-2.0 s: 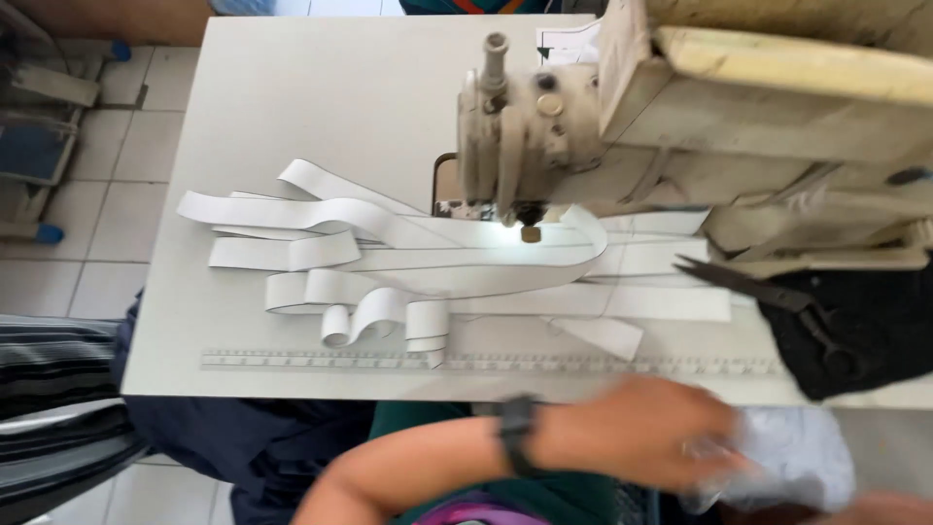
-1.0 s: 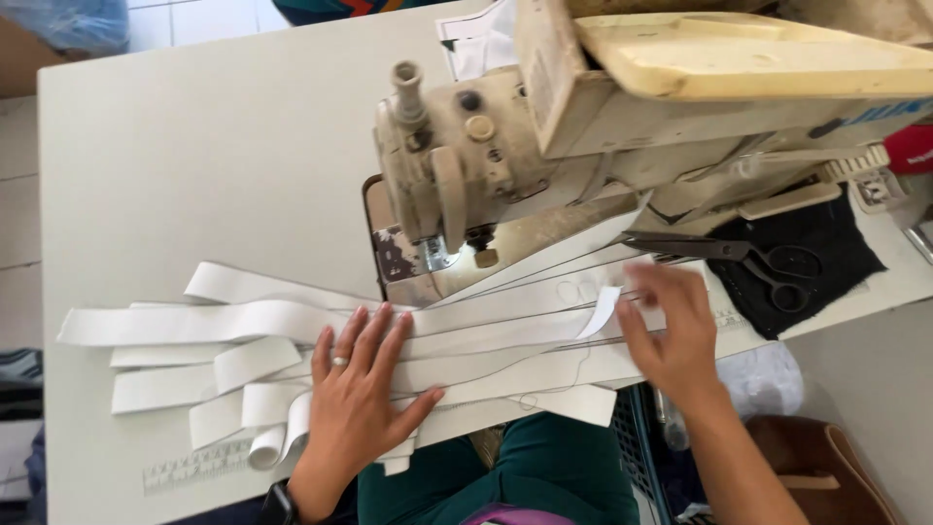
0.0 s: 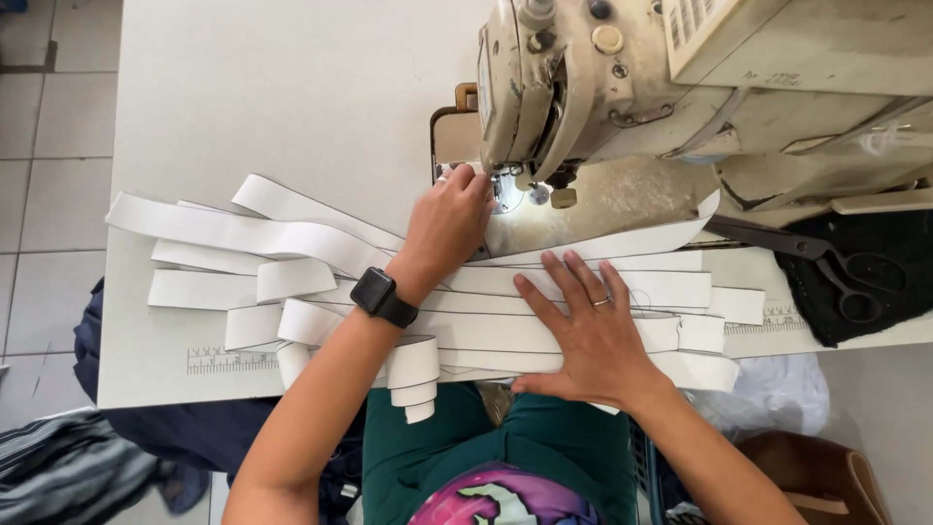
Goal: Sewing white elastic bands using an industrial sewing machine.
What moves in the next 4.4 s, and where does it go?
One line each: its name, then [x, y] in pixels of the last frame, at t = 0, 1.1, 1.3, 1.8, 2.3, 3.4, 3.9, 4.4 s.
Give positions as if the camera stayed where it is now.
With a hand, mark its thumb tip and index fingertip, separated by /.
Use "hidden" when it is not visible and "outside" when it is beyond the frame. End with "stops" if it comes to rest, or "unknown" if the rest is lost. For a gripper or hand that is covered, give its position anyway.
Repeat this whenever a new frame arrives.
bunch of white elastic strips: [437, 306] [442, 383] [448, 416] [470, 474] [548, 499] [491, 444] stops
white elastic band: hidden hidden hidden hidden hidden [506, 486] [630, 473] [509, 415]
left hand: [488, 203]/[484, 192] [490, 418]/[494, 408] [389, 436]/[395, 407] outside/[543, 477] outside/[432, 489] outside/[455, 507] [519, 492]/[557, 476] [207, 398]/[184, 366]
right hand: [510, 388]/[516, 281] [611, 469]/[593, 439] [652, 522]/[634, 481] outside/[527, 500] outside/[647, 458] [587, 456]/[481, 402] [606, 481]/[562, 470] [780, 381]/[816, 335]

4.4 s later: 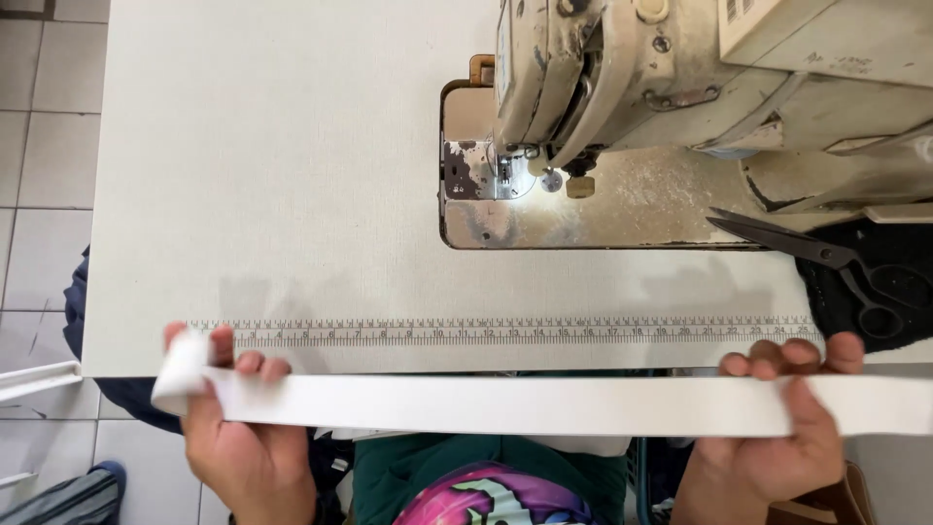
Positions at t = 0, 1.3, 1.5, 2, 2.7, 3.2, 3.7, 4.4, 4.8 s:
white elastic band: [510, 405] [503, 263] [504, 259] [506, 249] [486, 238] [484, 238] [485, 214] [485, 196] [517, 182]
left hand: [196, 368]/[173, 333] [500, 203]/[503, 196] [507, 200]/[511, 190] [502, 199]/[501, 199] [500, 181]/[487, 190] [489, 185]/[496, 179] [490, 219]/[488, 181] [487, 184]/[485, 153] [501, 215]/[489, 225]
right hand: [798, 387]/[841, 342] [529, 191]/[531, 176] [524, 193]/[530, 182] [564, 199]/[576, 200] [519, 223]/[510, 180] [515, 213]/[508, 177] [523, 220]/[513, 178] [547, 207]/[529, 175] [515, 273]/[509, 233]

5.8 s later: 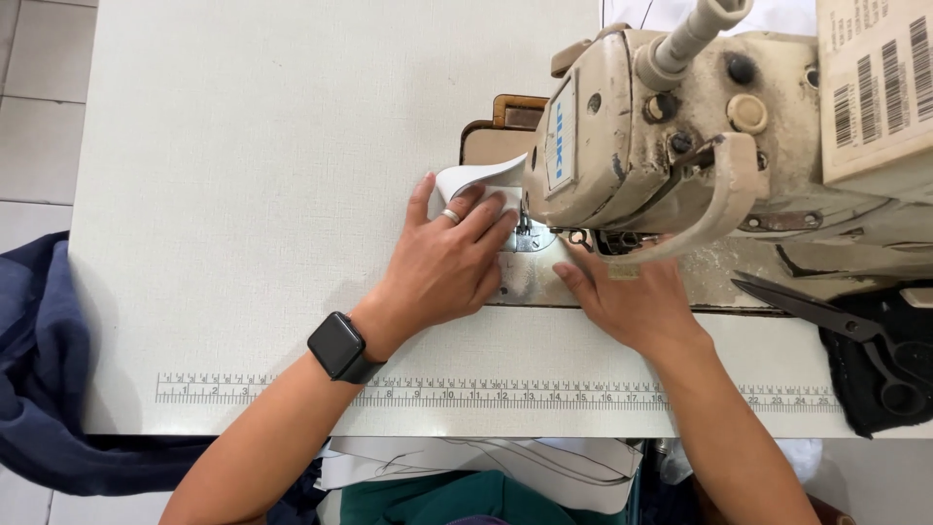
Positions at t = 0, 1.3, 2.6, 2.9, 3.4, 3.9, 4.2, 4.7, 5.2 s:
white elastic band: [496, 193] [517, 260] [516, 225] [511, 226] [481, 179] [458, 159] stops
white elastic band: hidden hidden hidden hidden hidden hidden hidden [496, 520] outside
left hand: [490, 258]/[512, 217] [527, 300]/[493, 256] [511, 277]/[511, 245] [511, 287]/[517, 252] [494, 254]/[516, 219] [463, 483]/[473, 431] [452, 496]/[465, 430] outside outside
right hand: [552, 266]/[560, 239] [539, 299]/[540, 250] [536, 301]/[541, 262] [533, 296]/[535, 260] [539, 280]/[540, 235] [540, 507]/[520, 498] [498, 524]/[480, 520] [528, 514]/outside outside

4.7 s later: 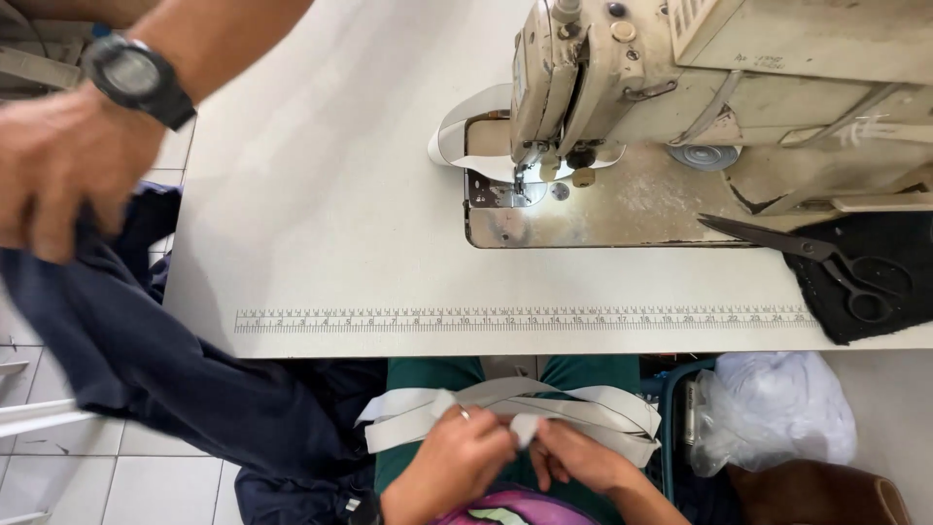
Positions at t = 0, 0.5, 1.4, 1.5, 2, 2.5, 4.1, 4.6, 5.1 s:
white elastic band: [469, 149] [469, 149] [469, 149] [469, 149] [469, 149] [469, 149] [469, 149] [469, 149] [458, 109]
white elastic band: [513, 427] [560, 433] [536, 357] [557, 344] [531, 254] [527, 232] [520, 224] [546, 221] [494, 176]
left hand: [512, 447]/[507, 449] [488, 423]/[540, 396] [475, 246]/[483, 236] [499, 225]/[505, 210] [513, 229]/[518, 224] [523, 212]/[523, 212] [483, 156]/[495, 145] [490, 168]/[499, 153] [497, 188]/[486, 167]
right hand: [540, 421]/[537, 475] [588, 427]/[541, 418] [607, 247]/[607, 271] [581, 224]/[585, 222] [542, 203]/[554, 161] [537, 209]/[567, 168] [612, 233]/[576, 220] unknown

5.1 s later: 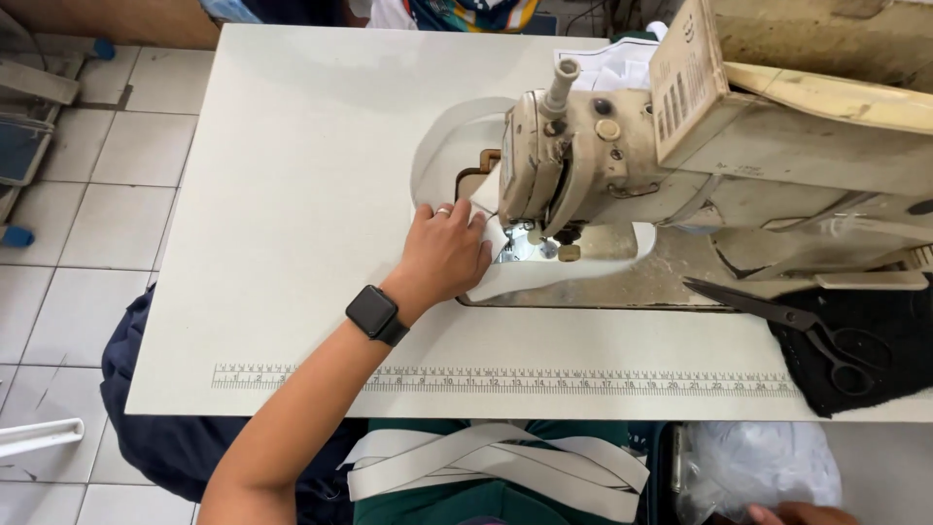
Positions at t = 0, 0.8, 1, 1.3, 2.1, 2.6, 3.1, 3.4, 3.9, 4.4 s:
white elastic band: [452, 160] [403, 264] [412, 267] [409, 272] [407, 275] [406, 279] [401, 278] [397, 282] [360, 309] [287, 353]
black scissors: [795, 318] [781, 313] [772, 305] [723, 331] [569, 310] [575, 314] [584, 312] [564, 303] [623, 369] hidden
left hand: [487, 245]/[477, 221] [476, 262]/[471, 260] [475, 261]/[471, 270] [478, 262]/[471, 264] [471, 270]/[471, 264] [476, 271]/[472, 263] [473, 279]/[470, 275] [467, 282]/[463, 282] [415, 307]/[408, 305] [332, 346]/[327, 345]
right hand: outside/[836, 503] [764, 356]/[773, 300] [750, 318]/[752, 285] [683, 325]/[680, 307] [507, 292]/[526, 291] [526, 293]/[531, 296] [526, 296]/[541, 287] [518, 291]/[525, 291] [573, 360]/[577, 371] [712, 476]/[704, 491]

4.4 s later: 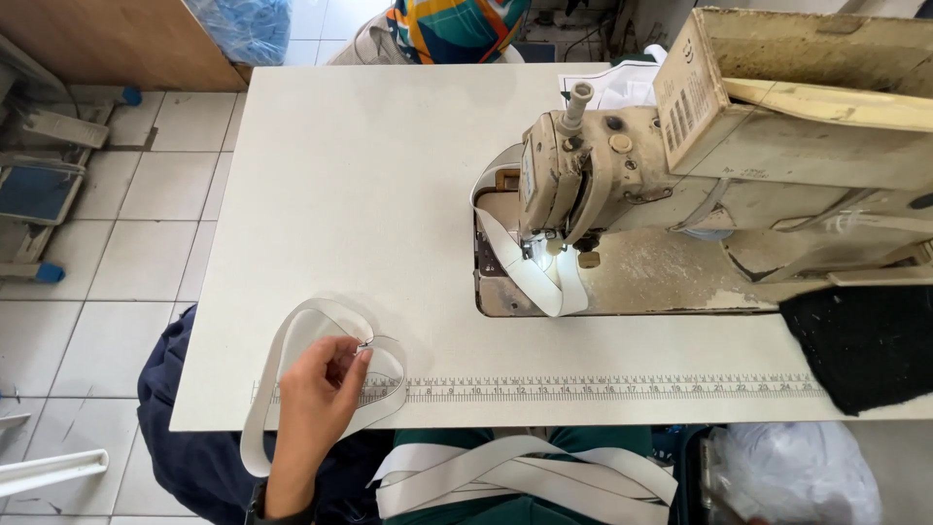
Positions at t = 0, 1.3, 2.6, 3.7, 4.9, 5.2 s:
white elastic band: [321, 365] [593, 438] [556, 376] [520, 357] [545, 297] [544, 292]
white elastic band: [531, 271] [531, 271] [473, 237] [636, 249] stops
left hand: [366, 354]/[360, 354] [622, 467]/[600, 462] [509, 291]/[519, 276] [527, 292]/[529, 282] [528, 302]/[516, 277] [526, 298]/[514, 265]

